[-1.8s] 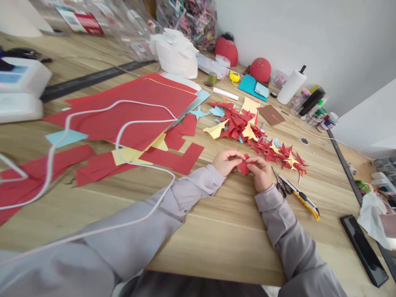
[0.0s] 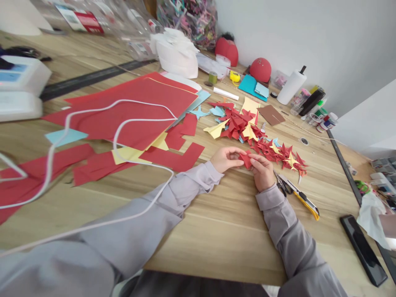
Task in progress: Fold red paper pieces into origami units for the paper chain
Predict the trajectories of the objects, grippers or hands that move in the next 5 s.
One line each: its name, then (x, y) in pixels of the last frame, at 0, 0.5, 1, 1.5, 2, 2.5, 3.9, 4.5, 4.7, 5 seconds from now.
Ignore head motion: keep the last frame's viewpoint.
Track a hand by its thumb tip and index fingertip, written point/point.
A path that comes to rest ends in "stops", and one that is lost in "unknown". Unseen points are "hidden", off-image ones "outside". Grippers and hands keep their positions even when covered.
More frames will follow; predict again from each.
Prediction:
small folded red origami paper: (247, 160) (247, 160) (246, 160) (245, 161) (247, 161) (246, 159) (243, 169) stops
left hand: (246, 164)/(246, 155) (245, 164)/(246, 155) (246, 165)/(246, 155) (244, 166)/(245, 155) (247, 159)/(244, 155) (245, 161)/(245, 151) (246, 161)/(246, 161) (247, 163)/(250, 164) (246, 164)/(251, 165) (247, 165)/(252, 161)
right hand: (251, 160)/(250, 156) (251, 160)/(250, 156) (251, 159)/(250, 156) (251, 160)/(250, 156) (252, 159)/(249, 154) (248, 163)/(250, 155) (245, 163)/(246, 162) (242, 166)/(245, 165) stops

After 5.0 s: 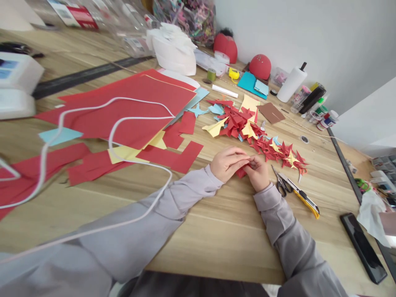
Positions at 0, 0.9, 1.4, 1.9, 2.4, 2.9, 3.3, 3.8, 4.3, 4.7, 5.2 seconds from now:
small folded red origami paper: (243, 169) (244, 167) (245, 166) (249, 162) (249, 163) (247, 165) (247, 165) (247, 166) (245, 167) (243, 169) (242, 170)
left hand: (246, 164)/(251, 160) (244, 160)/(248, 159) (241, 155)/(246, 153) (245, 153)/(246, 153) (248, 155)/(247, 156) (247, 161)/(244, 158) (245, 162)/(245, 157) (248, 162)/(247, 157) (248, 161)/(248, 158) stops
right hand: (242, 165)/(245, 163) (242, 164)/(245, 162) (243, 162)/(245, 160) (249, 159)/(249, 156) (248, 160)/(249, 157) (246, 162)/(248, 160) (247, 162)/(249, 158) (246, 163)/(248, 159) (244, 163)/(246, 161) (241, 165)/(243, 166) (239, 166)/(241, 166)

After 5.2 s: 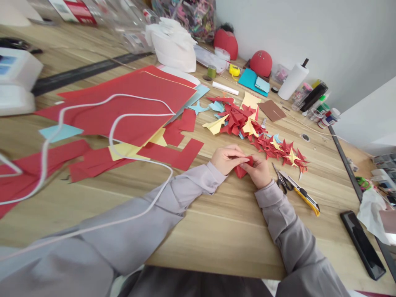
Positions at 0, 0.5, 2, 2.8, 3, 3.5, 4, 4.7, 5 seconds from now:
left hand: (250, 159)/(249, 159) (250, 159)/(249, 159) (247, 157)/(249, 159) (245, 157)/(247, 155) stops

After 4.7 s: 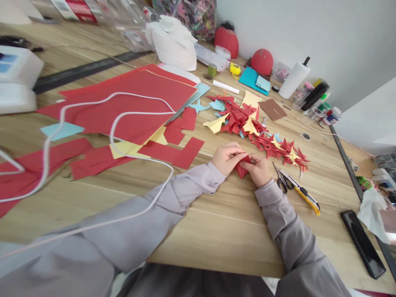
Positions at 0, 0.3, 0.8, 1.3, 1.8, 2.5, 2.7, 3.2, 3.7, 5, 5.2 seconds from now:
small folded red origami paper: (243, 166) (242, 166) (243, 167) (243, 166) (242, 166) (243, 163) (245, 164) (242, 164) (247, 159) (245, 156) (243, 156)
right hand: (241, 163)/(243, 165) (240, 163)/(243, 164) (241, 162)/(244, 164) (240, 163)/(242, 163) (240, 163)/(242, 164) (240, 162)/(244, 163) (242, 161)/(244, 162) (238, 163)/(242, 165) (250, 156)/(248, 155) (249, 154)/(247, 156) (248, 155)/(245, 157)

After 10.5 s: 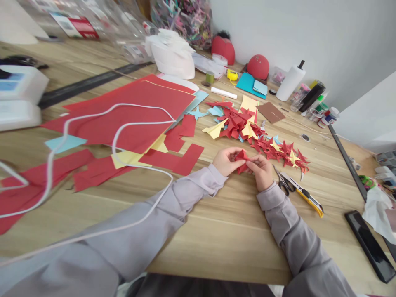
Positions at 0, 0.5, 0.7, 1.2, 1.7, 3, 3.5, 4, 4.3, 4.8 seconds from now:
left hand: (248, 162)/(247, 152) (250, 161)/(246, 153) (249, 159)/(245, 153) (247, 154)/(245, 150) (245, 155)/(244, 151) (250, 162)/(247, 159) (246, 152)/(246, 156) (244, 151)/(242, 150) (245, 152)/(242, 151) (248, 156)/(244, 155)

